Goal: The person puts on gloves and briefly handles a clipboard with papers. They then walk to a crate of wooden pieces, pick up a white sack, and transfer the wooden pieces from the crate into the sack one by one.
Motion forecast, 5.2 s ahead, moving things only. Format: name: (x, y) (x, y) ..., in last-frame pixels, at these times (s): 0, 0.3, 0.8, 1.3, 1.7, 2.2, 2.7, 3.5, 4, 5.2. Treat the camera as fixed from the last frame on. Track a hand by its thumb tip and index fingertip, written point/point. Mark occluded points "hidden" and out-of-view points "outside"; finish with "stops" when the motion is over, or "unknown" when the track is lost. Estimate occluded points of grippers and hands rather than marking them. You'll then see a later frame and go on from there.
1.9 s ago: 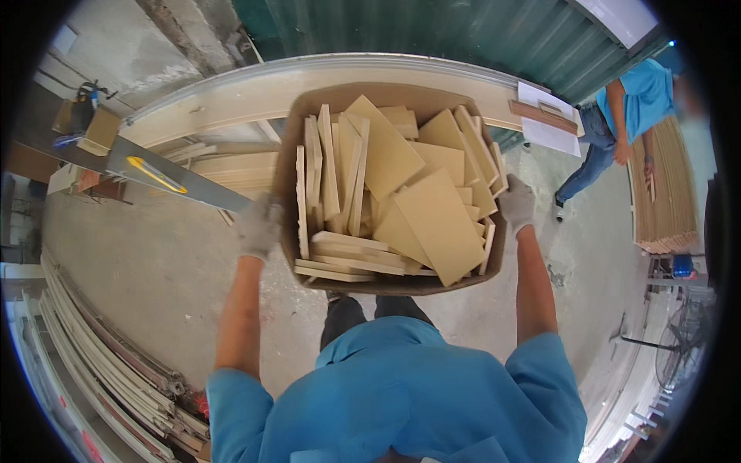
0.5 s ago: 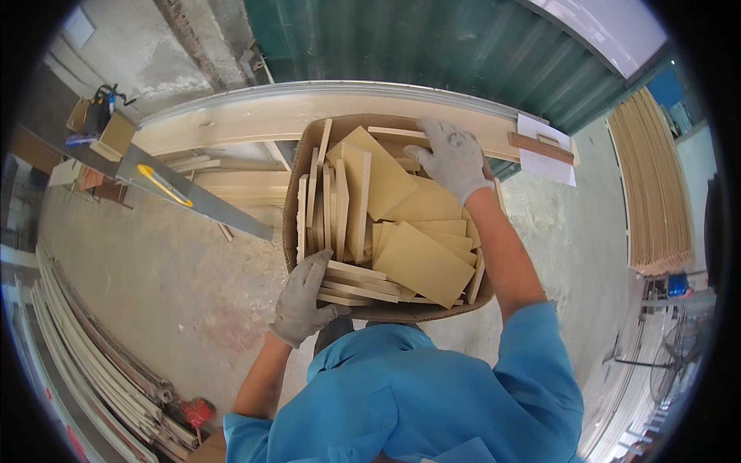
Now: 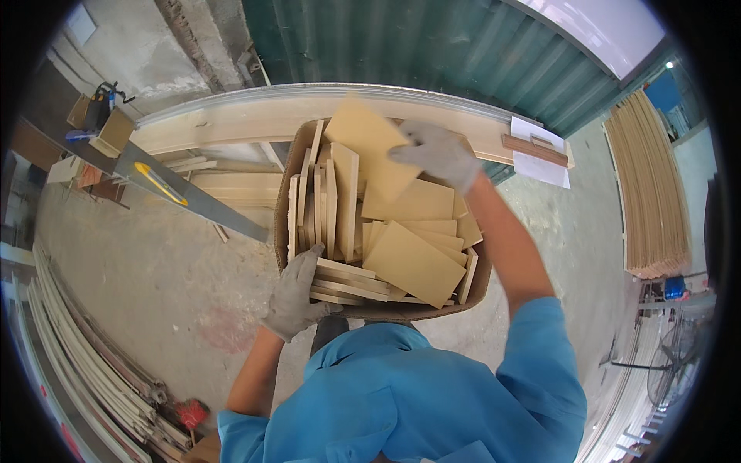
tan rectangular wooden board: (372, 146) (391, 139) (383, 161) stops
tan rectangular wooden board: (345, 199) (345, 199) (389, 96) (358, 124) (371, 142) (378, 143) stops
wide tan wooden board: (415, 264) (415, 264) (415, 264) (415, 264) (415, 264) (406, 261) (409, 265) (403, 253) stops
small bunch of tan wooden boards: (350, 280) (350, 280) (350, 280) (350, 280) (350, 280) (350, 280) (350, 280) (330, 274) (341, 240) (486, 258)
left hand: (336, 309)/(317, 244) (338, 307)/(320, 246) (332, 269)/(300, 221) (356, 131)/(334, 79) (333, 213)/(297, 157) (344, 310)/(322, 241) (344, 293)/(339, 248) (323, 303)/(317, 286) (315, 301)/(308, 288) (335, 301)/(343, 288)
right hand: (393, 153)/(398, 143) (403, 137)/(414, 109) (394, 91)/(372, 55) (384, 158)/(368, 108) (401, 149)/(399, 117) (413, 268)/(428, 235) (417, 270)/(423, 239) (351, 294)/(342, 255) (365, 260)/(367, 200) (524, 263)/(542, 222)

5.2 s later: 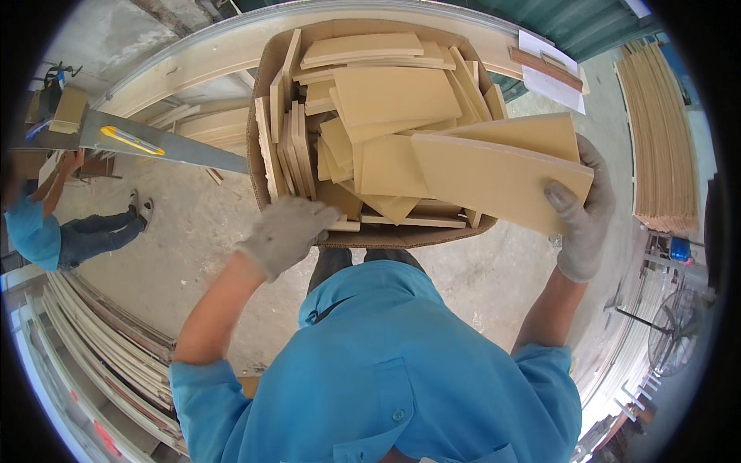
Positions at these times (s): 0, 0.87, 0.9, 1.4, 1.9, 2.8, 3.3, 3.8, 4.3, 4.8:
small bunch of tan wooden boards: (502, 174) (378, 197) (379, 198) (376, 204) (290, 150) hidden hidden hidden hidden hidden
left hand: (323, 231)/(332, 214) (326, 222)/(304, 174) (334, 228)/(316, 178) (300, 185)/(277, 150) (271, 157)/(255, 137) (275, 204)/(249, 192) (347, 343)/(336, 344) (429, 423)/(427, 423) (469, 371)/(470, 358) (485, 371)/(478, 367)
right hand: (549, 183)/(567, 138) (439, 199)/(451, 150) (434, 203)/(443, 155) (429, 207)/(435, 185) (315, 200)/(320, 147) (339, 77)/(332, 58) (224, 113)/(208, 76) (306, 390)/(299, 384) (362, 440)/(358, 438) (472, 451)/(469, 450)

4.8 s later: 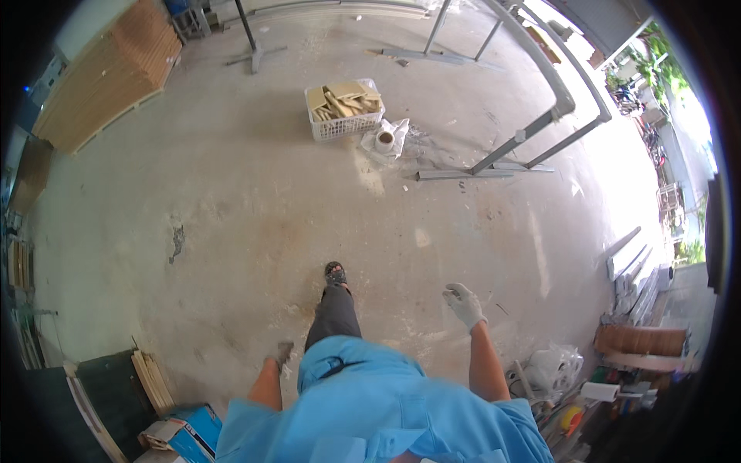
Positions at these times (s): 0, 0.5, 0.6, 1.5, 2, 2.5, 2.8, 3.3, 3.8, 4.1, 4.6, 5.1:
roll of clear stretch film: (386, 140) (386, 140) (386, 140) (415, 152) (420, 147) stops
white woven sack: (386, 146) (386, 146) (386, 146) (386, 146) (388, 142) (396, 109) (408, 100) (431, 35) (438, 51) (436, 52) (469, 89) (463, 83)
left hand: (291, 339)/(293, 344) (325, 180)/(319, 177) (338, 170)/(335, 173) (386, 148)/(387, 152) (387, 151)/(385, 159) (393, 136)/(389, 136) (401, 112)/(399, 118) (439, 92)/(433, 87) (409, 50)/(410, 58) (427, 48)/(425, 55) (451, 62)/(452, 75) (421, 53)/(424, 66)
right hand: (445, 296)/(450, 290) (454, 193)/(455, 195) (447, 165)/(448, 168) (423, 164)/(423, 166) (397, 167)/(402, 173) (420, 150)/(414, 161) (458, 153)/(455, 154) (438, 65)/(436, 57) (458, 84)/(453, 75) (487, 62)/(488, 59) (466, 89)/(472, 92) (514, 98)/(507, 94)

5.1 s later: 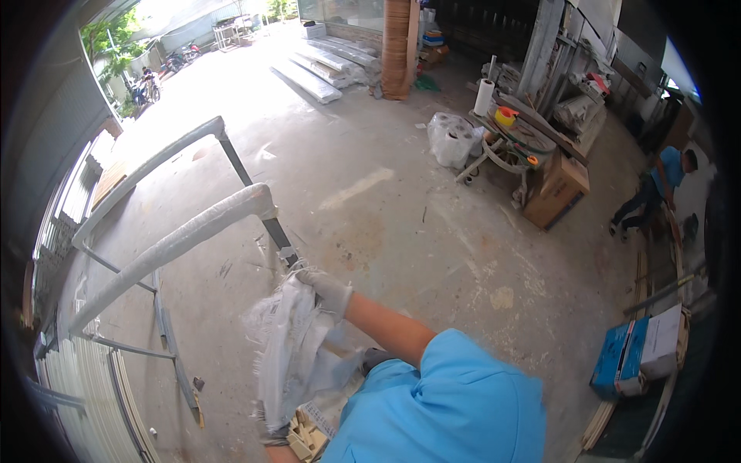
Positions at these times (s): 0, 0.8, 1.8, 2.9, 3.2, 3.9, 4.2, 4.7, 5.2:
white woven sack: (299, 353) (289, 333) (420, 179) (414, 69) (411, 54) (419, 51) (432, 46) (444, 43) (456, 34)
left hand: (253, 400)/(263, 390) (324, 388)/(310, 381) (386, 229)/(388, 227) (397, 93)/(399, 98) (393, 71)/(396, 78) (407, 55)/(410, 62) (423, 52)/(426, 58) (433, 49)/(430, 53) (455, 47)/(453, 48)
right hand: (295, 283)/(288, 292) (305, 267)/(295, 273) (427, 180)/(414, 188) (425, 79)/(423, 84) (412, 74)/(411, 71) (419, 68)/(426, 65) (438, 64)/(446, 64) (462, 56)/(462, 57) (458, 43)/(459, 43)

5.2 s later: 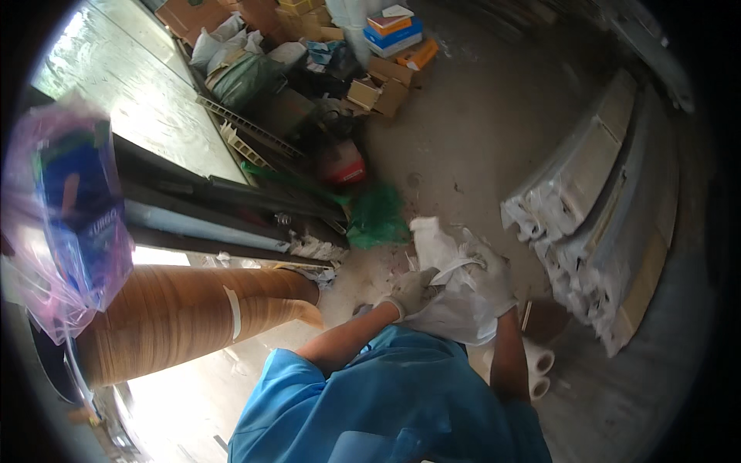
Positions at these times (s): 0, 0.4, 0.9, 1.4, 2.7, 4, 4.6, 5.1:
white woven sack: (452, 289) (429, 208) (436, 139) (486, 74) outside outside stops
left hand: (444, 292)/(438, 270) (413, 190)/(419, 211) (397, 118)/(418, 129) (438, 70)/(415, 65) outside outside outside outside
right hand: (464, 266)/(470, 248) (480, 211)/(503, 177) (480, 134)/(471, 141) (521, 61)/(510, 69) outside outside outside outside

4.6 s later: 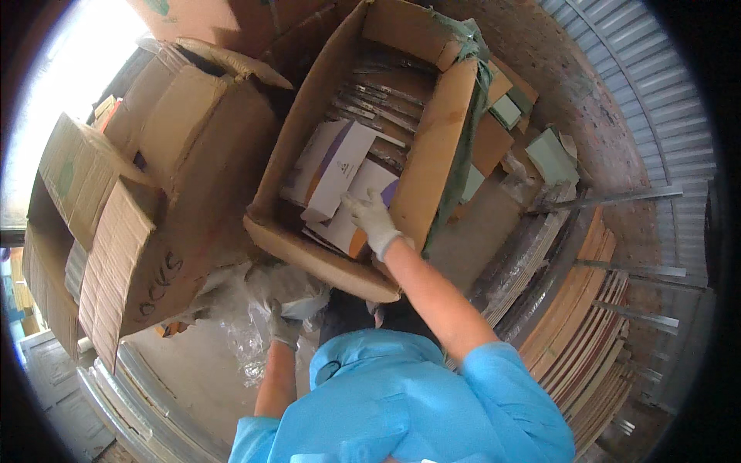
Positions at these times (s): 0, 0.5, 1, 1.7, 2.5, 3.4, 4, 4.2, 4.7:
white woven sack: (284, 295) (287, 303) hidden hidden hidden (283, 296) (301, 312) (298, 299) (285, 296)
small white and purple carton: (330, 169) (330, 164) (331, 160) (350, 134) (344, 148) (345, 160) (335, 164) (325, 166) (347, 141)
left hand: (273, 299)/(277, 292) (278, 328)/(290, 317) unknown
right hand: (343, 199)/(367, 189) (312, 183)/(353, 185) (316, 173)/(344, 175) (348, 154)/(364, 151) (344, 163)/(359, 170) (341, 175)/(365, 177) (332, 173)/(355, 170) (347, 149)/(365, 143) (421, 42)/(423, 48)

